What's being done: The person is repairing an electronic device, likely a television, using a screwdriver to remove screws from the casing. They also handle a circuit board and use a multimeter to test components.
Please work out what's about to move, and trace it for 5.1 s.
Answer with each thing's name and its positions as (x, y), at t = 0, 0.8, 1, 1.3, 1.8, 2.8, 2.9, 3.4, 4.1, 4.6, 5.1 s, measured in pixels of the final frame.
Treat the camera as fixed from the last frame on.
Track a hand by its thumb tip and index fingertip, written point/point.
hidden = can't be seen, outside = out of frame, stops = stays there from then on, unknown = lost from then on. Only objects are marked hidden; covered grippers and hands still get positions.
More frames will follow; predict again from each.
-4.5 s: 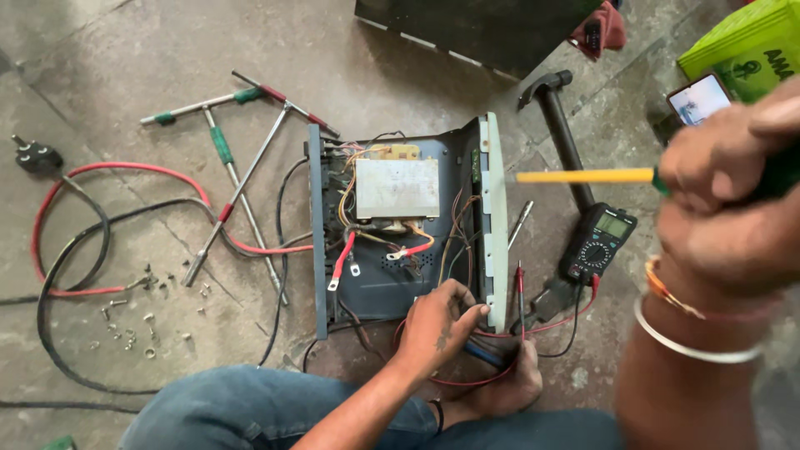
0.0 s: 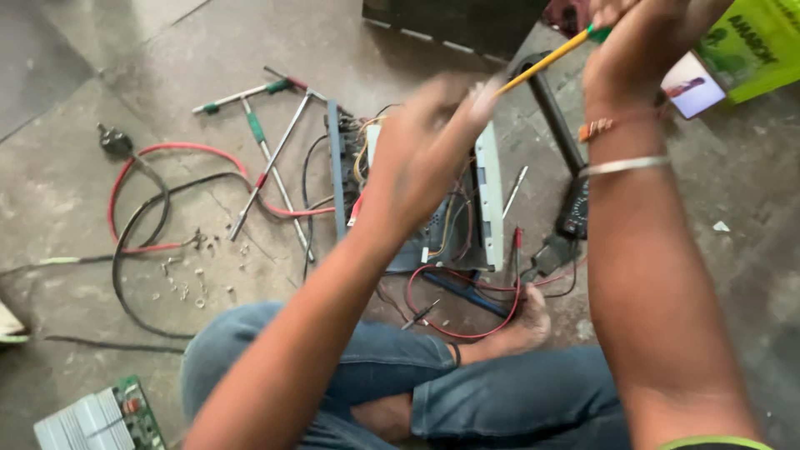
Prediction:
yellow screwdriver with green handle: (572, 44) (595, 248) (575, 240) (608, 200) (558, 232) (569, 231) (571, 232) (576, 241) (576, 241) (606, 228) (555, 218)
left hand: (473, 116)/(471, 120) (449, 271)/(464, 276) (427, 262)/(443, 265) (445, 246)/(457, 250) (486, 273)/(486, 257) (501, 290)/(492, 280) (502, 292)/(494, 281) (501, 290)/(481, 245) (498, 266)/(472, 223) (514, 247)/(505, 212) (551, 242)/(551, 215)
right hand: outside (675, 221)/(650, 232) (659, 226)/(640, 230) (631, 203)/(615, 204) (518, 223)/(528, 206) (529, 223)/(539, 213) (531, 222)/(542, 213) (537, 228)/(547, 219) (547, 230)/(556, 231) (573, 215)/(582, 214) (542, 209)/(537, 188)

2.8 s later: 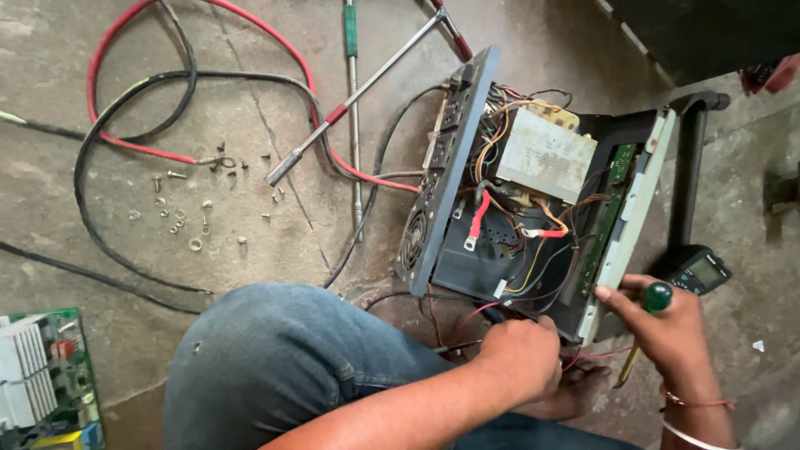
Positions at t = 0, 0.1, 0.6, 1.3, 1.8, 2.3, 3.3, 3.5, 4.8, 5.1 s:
yellow screwdriver with green handle: (648, 323) (649, 324) (655, 339) (656, 339) (685, 333) (656, 310) (724, 184) stops
left hand: (548, 359)/(536, 340) (548, 362)/(537, 342) (549, 360)/(536, 295) (566, 337)/(546, 270) (584, 318)/(583, 270) (619, 325)/(625, 292) (621, 320)/(623, 303) (618, 319)/(619, 290) (613, 332)/(611, 319) (611, 333)/(610, 318)
right hand: (604, 293)/(613, 284) (606, 294)/(616, 286) (613, 304)/(623, 297) (624, 311)/(630, 315) (651, 303)/(655, 304) (647, 294)/(643, 263) (715, 183)/(698, 170) (716, 180)/(702, 169) (712, 179)/(710, 168) (712, 179)/(718, 168)

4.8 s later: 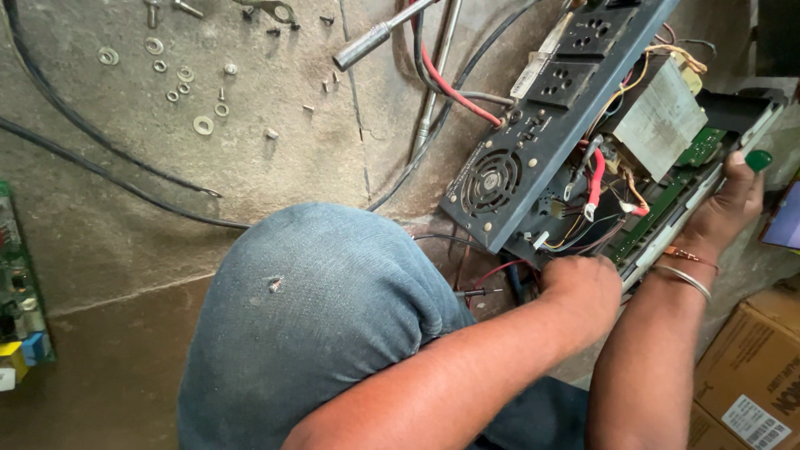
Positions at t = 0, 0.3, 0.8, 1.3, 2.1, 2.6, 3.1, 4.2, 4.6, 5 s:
yellow screwdriver with green handle: (754, 164) (750, 164) (732, 191) (744, 338) (666, 374) (635, 389) hidden outside outside outside
left hand: (600, 295)/(597, 282) (598, 295)/(596, 281) (635, 279)/(631, 255) (608, 226)/(603, 224) (610, 250)/(599, 247) (622, 273)/(611, 269) (620, 281)/(612, 276) (623, 288)/(620, 276) (618, 285)/(618, 273) (613, 281)/(618, 271)
right hand: (741, 158)/(737, 147) (737, 159)/(740, 149) (715, 169)/(732, 166) outside unknown

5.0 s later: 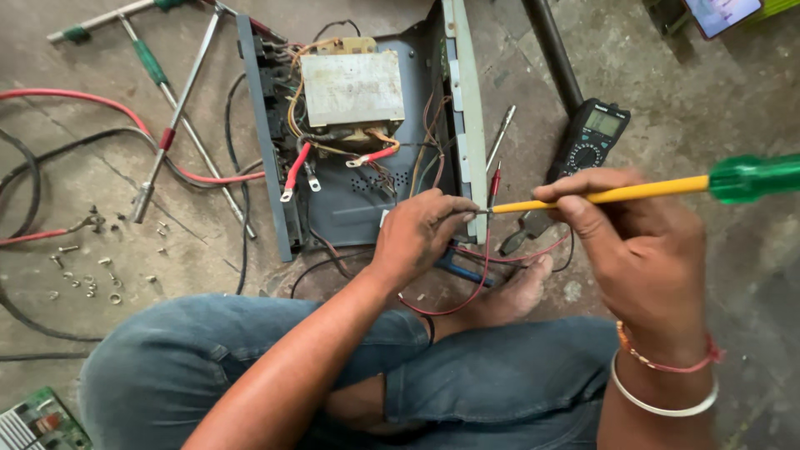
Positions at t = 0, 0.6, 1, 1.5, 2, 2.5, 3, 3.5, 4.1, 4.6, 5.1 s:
yellow screwdriver with green handle: (675, 186) (638, 203) (635, 200) (635, 207) (634, 212) (627, 203) (638, 189) (627, 222) (629, 210) (643, 220) (646, 242)
left hand: (468, 219)/(471, 207) (460, 209)/(467, 196) (455, 209)/(457, 207) (461, 211)/(469, 216) (463, 211)/(471, 217) stops
right hand: (567, 198)/(565, 185) (540, 204)/(547, 196) (553, 210)/(553, 196) (553, 207)/(556, 197) (538, 202)/(542, 197) (536, 206)/(533, 188) (563, 193)/(575, 176) (548, 217)/(556, 202) (576, 206)/(582, 187) (605, 208)/(607, 185) (592, 232)/(615, 216)

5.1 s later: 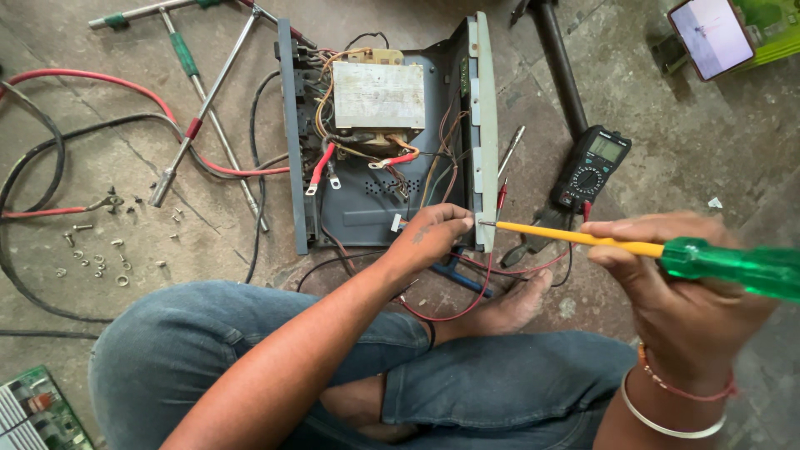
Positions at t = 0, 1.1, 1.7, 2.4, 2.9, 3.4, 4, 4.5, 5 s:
yellow screwdriver with green handle: (650, 250) (657, 218) (670, 234) (653, 242) (643, 218) (653, 247) (664, 228) (679, 239) (684, 243)
left hand: (469, 222)/(478, 226) (468, 212)/(463, 205) (472, 208)/(458, 202) (467, 213)/(463, 219) (463, 213)/(462, 216) (462, 212)/(462, 214) (462, 217)/(463, 214) (442, 200)/(461, 187) (446, 191)/(459, 179)
right hand: (599, 239)/(622, 225) (630, 209)/(663, 166) (718, 239)/(767, 218) (778, 257)/(771, 229) (767, 209)/(745, 180) (787, 224)/(755, 201) (784, 232)/(775, 204) (795, 257)/(786, 235) outside/(793, 241)

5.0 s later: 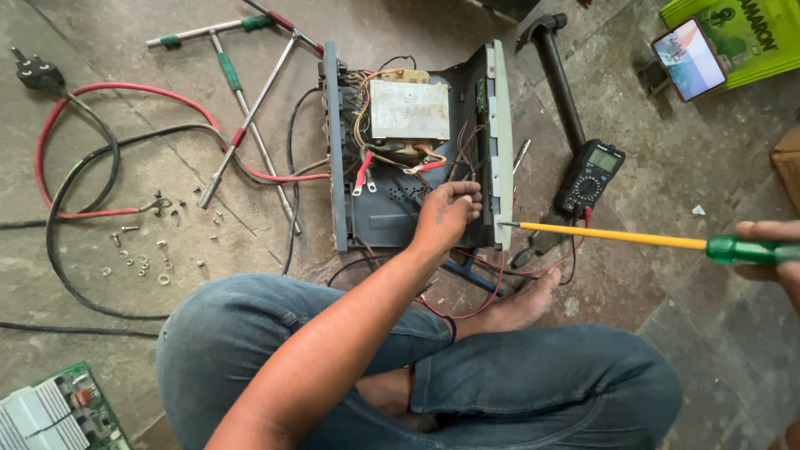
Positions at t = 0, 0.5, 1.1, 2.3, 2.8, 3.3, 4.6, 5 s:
yellow screwdriver with green handle: (681, 243) (669, 229) (654, 225) (716, 243) (700, 218) (677, 205) stops
left hand: (467, 199)/(478, 188) (466, 201)/(479, 189) (464, 195)/(474, 181) (471, 188)/(478, 182) (466, 178)/(473, 178) (457, 170)/(463, 160) (464, 176)/(469, 165) (466, 176)/(473, 166)
right hand: (782, 247)/(773, 237) (762, 230)/(734, 201) (739, 213)/(711, 217) (794, 264)/(762, 231) (777, 242)/(746, 224) (760, 225)/(735, 213) (755, 231)/(736, 217) (762, 234)/(724, 224)

